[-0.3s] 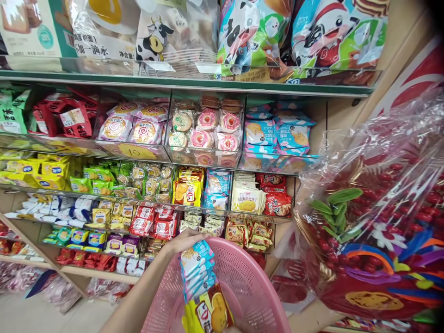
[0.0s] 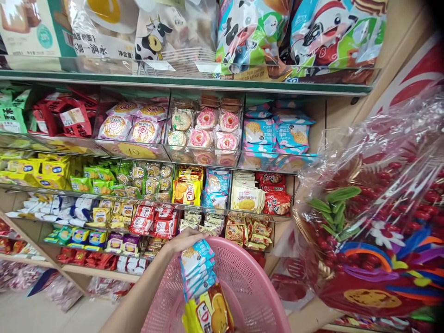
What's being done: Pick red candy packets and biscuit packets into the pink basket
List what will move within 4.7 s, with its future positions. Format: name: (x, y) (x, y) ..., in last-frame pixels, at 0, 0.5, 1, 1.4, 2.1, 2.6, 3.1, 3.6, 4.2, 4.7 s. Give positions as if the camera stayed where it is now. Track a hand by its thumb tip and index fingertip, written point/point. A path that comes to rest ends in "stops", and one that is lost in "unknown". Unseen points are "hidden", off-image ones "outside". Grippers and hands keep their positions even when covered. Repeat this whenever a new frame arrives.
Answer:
pink plastic basket: (216, 303) (218, 308) (208, 308) (205, 311) (200, 307) (199, 305) (199, 316) (201, 324) (203, 331) (202, 328)
yellow biscuit packet: (187, 191) (187, 191) (187, 191) (187, 191) (187, 191) (186, 188) (196, 240) (215, 276) (215, 313) (213, 302)
stack of blue biscuit packets: (198, 268) (200, 270) (190, 271) (185, 273) (181, 270) (181, 267) (180, 270) (184, 270) stops
stack of yellow biscuit packets: (208, 313) (209, 316) (194, 316) (195, 320) (191, 315) (191, 312) (192, 317) (194, 327) outside outside
left hand: (209, 234)/(199, 246) (211, 237)/(201, 248) (200, 238)/(189, 248) (195, 239)/(184, 250) (190, 236)/(183, 248) (190, 237)/(181, 247) (191, 235)/(187, 246) (195, 238)/(186, 249) stops

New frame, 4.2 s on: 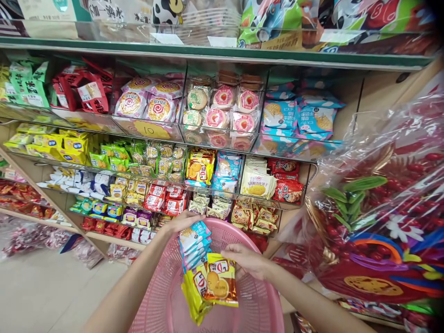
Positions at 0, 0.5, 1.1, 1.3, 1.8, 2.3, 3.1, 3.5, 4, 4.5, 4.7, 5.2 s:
pink plastic basket: (210, 291) (209, 289) (209, 291) (209, 291) (209, 290) (209, 281) (209, 275) (208, 276) (206, 277) (208, 275) stops
yellow biscuit packet: (221, 279) (219, 270) (214, 282) (213, 283) (209, 283) (205, 281) (204, 274) stops
yellow biscuit packet: (199, 171) (199, 171) (199, 171) (199, 171) (199, 171) (199, 171) (199, 171) (198, 171) (204, 168) (217, 249) (218, 251) (209, 251)
right hand: (220, 252)/(224, 257) (224, 266)/(220, 252) (212, 279)/(201, 265) (209, 282)/(197, 272) (206, 284)/(195, 268) (213, 292)/(199, 278) (213, 174)/(213, 171) (208, 170)/(210, 172) (216, 166)/(215, 168) (228, 230)/(226, 233) (227, 237)/(218, 237) (220, 249)/(213, 236)

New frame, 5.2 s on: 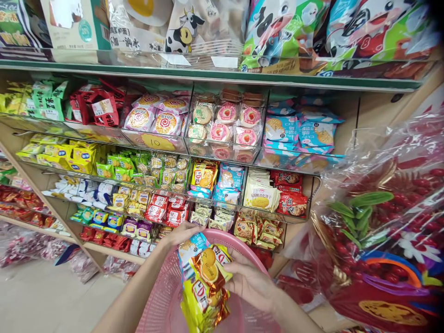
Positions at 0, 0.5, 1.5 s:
pink plastic basket: (212, 299) (214, 307) (208, 320)
yellow biscuit packet: (212, 267) (227, 263) hidden
stack of yellow biscuit packets: (197, 314) (200, 320) (197, 329)
right hand: (224, 266)/(217, 250) (229, 249)/(222, 235) unknown

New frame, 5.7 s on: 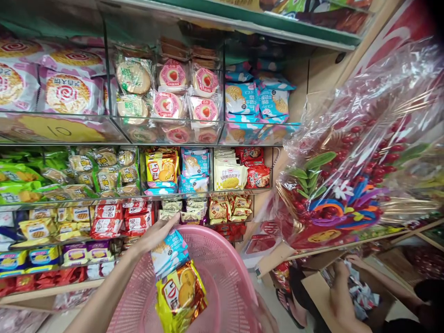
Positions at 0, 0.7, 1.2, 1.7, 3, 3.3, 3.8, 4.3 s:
pink plastic basket: (186, 296) (186, 290) (184, 281) (185, 287) (180, 286) (178, 293) (181, 289) (182, 291)
yellow biscuit packet: (180, 290) (181, 283) (178, 280) (177, 286) (175, 280) stops
cream biscuit packet: (230, 178) (230, 178) (230, 178) (230, 178) (232, 173) (234, 175) (239, 185) (235, 204)
stack of blue biscuit packets: (169, 253) (169, 248) (165, 248) (166, 252) (161, 247) (164, 246) stops
stack of yellow biscuit packets: (175, 314) (175, 307) (174, 299) (173, 307) (169, 304) (171, 305) stops
left hand: (178, 218)/(176, 237) (179, 216)/(170, 233) (174, 218)/(167, 233) (176, 220)/(171, 234) (172, 216)/(166, 233) (175, 215)/(168, 232) (177, 216)/(175, 226) (177, 218)/(176, 228)

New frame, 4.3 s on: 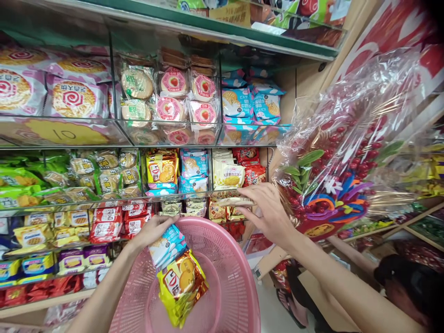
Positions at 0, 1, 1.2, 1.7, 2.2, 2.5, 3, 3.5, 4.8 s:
pink plastic basket: (185, 290) (178, 308) (178, 309) (177, 308) (183, 305) (185, 312) (191, 318) (205, 314) (195, 312)
yellow biscuit packet: (181, 278) (171, 288) (171, 289) (171, 289) (176, 286) (179, 290) (184, 292) (199, 286) (198, 275)
cream biscuit packet: (234, 201) outside outside outside outside outside outside outside outside
stack of blue biscuit packets: (167, 247) (156, 256) (155, 258) (154, 257) (162, 254) (163, 257) (167, 260) (184, 253) (187, 243)
stack of yellow biscuit packets: (177, 304) (165, 318) (166, 320) (167, 319) (172, 316) (175, 319) (182, 324) (196, 317) (194, 303)
left hand: (179, 218)/(177, 229) (166, 222)/(162, 239) (163, 224)/(160, 240) (161, 225)/(159, 241) (171, 224)/(170, 234) (172, 226)/(170, 237) (174, 226)/(169, 243) (193, 221)/(189, 233) (198, 212)/(186, 226)
right hand: (241, 209)/(236, 192) outside/(193, 327) outside outside outside/(186, 332) outside/(193, 330) outside/(199, 330) outside/(211, 328) outside/(205, 331)

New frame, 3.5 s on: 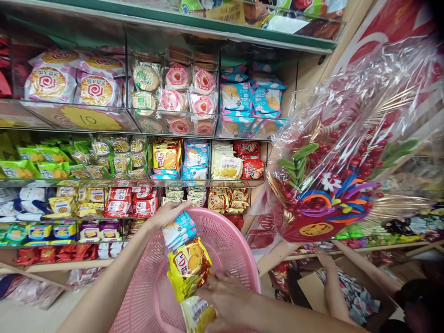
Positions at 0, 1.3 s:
pink plastic basket: (191, 282) (183, 279)
yellow biscuit packet: (189, 260) (189, 250)
cream biscuit packet: (198, 313) (190, 308)
stack of blue biscuit packets: (179, 231) (182, 222)
stack of yellow biscuit packets: (184, 283) (183, 272)
left hand: (189, 204)/(186, 215) (195, 197)/(184, 209)
right hand: outside/(197, 297) (198, 330)/(190, 297)

